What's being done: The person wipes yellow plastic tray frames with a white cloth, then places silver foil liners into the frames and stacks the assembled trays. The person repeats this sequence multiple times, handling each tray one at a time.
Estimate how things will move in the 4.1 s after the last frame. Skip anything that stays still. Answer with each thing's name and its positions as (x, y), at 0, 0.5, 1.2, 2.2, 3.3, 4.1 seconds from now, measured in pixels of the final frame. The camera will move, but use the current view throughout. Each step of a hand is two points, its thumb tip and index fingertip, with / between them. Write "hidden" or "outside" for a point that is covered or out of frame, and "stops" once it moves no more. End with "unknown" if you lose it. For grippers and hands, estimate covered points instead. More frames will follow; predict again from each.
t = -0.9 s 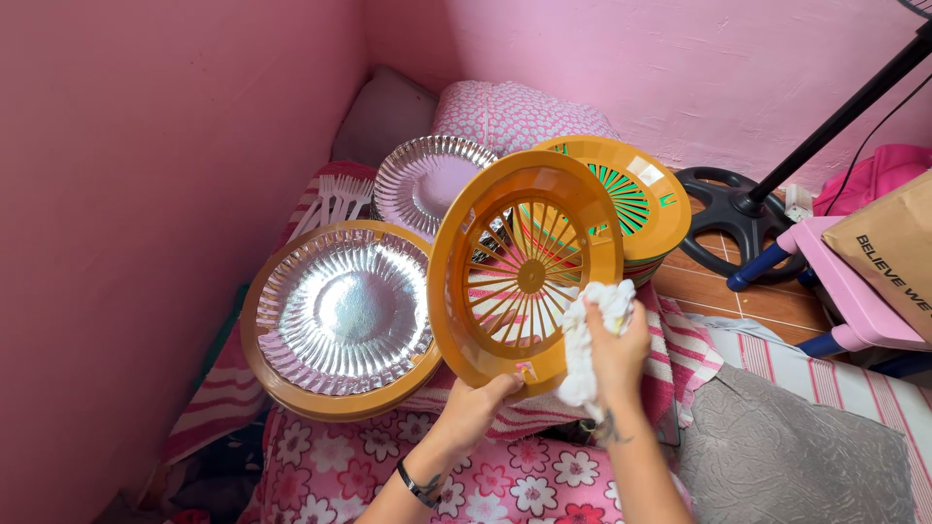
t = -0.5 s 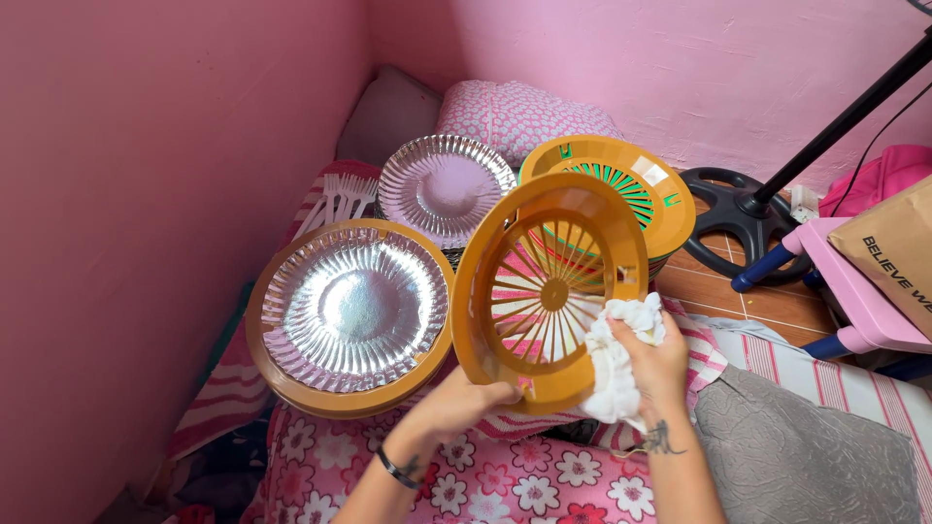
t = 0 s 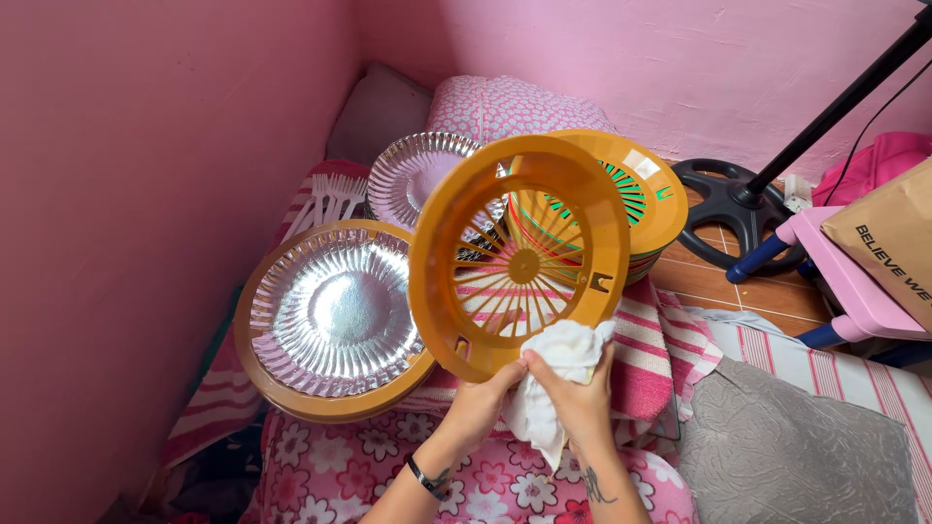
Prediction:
yellow plastic tray frame: (521, 262) (525, 275) (516, 281) (541, 278) (522, 274) (533, 245)
white cloth: (553, 381) (569, 380) (561, 389) (585, 368) (573, 360) (574, 368)
left hand: (521, 364)/(525, 356) (517, 381)/(522, 366) (515, 380)/(516, 366) (514, 371)/(521, 344) (515, 373)/(518, 353) (521, 358)/(511, 326)
right hand: (535, 358)/(580, 330) (554, 347)/(574, 335) (547, 355)/(564, 344) (575, 330)/(600, 321) (558, 328)/(584, 318) (585, 325)/(591, 315)

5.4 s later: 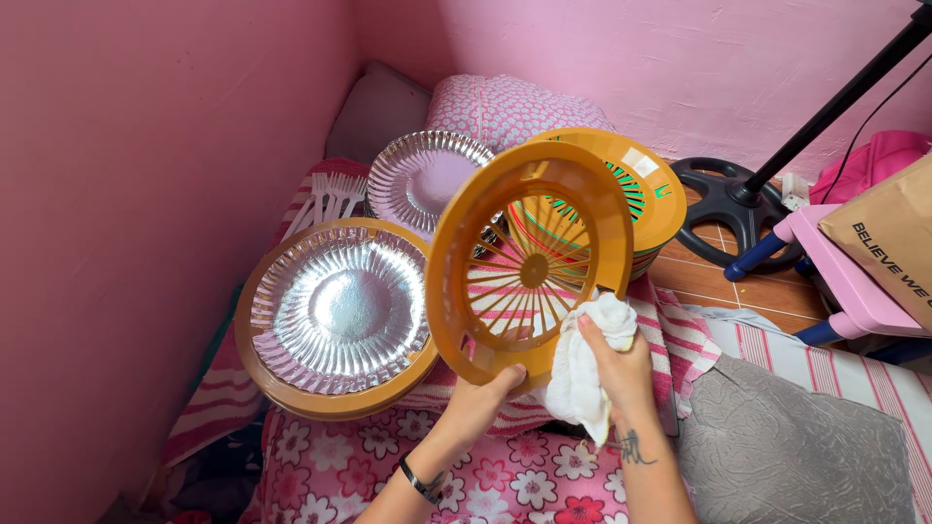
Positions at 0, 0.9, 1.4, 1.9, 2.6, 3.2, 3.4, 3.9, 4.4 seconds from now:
yellow plastic tray frame: (532, 268) (531, 271) (525, 266) (547, 277) (520, 280) (537, 282) (512, 254) (524, 288) (539, 301)
white cloth: (585, 360) (578, 365) (625, 357) (596, 360) (585, 338) (603, 337) (577, 362) (630, 332) (616, 338)
left hand: (518, 367)/(521, 335) (520, 372)/(521, 344) (514, 367)/(521, 339) (526, 377)/(531, 341) (521, 377)/(519, 346) (517, 380)/(521, 344) (493, 328)/(499, 320) (518, 381)/(526, 373) (527, 390)/(533, 379)
right hand: (584, 322)/(590, 312) (569, 335)/(586, 326) (654, 310)/(623, 299) (587, 324)/(601, 330) (583, 326)/(618, 307) (604, 314)/(609, 302) (588, 332)/(584, 319) (628, 304)/(637, 300) (601, 318)/(628, 307)

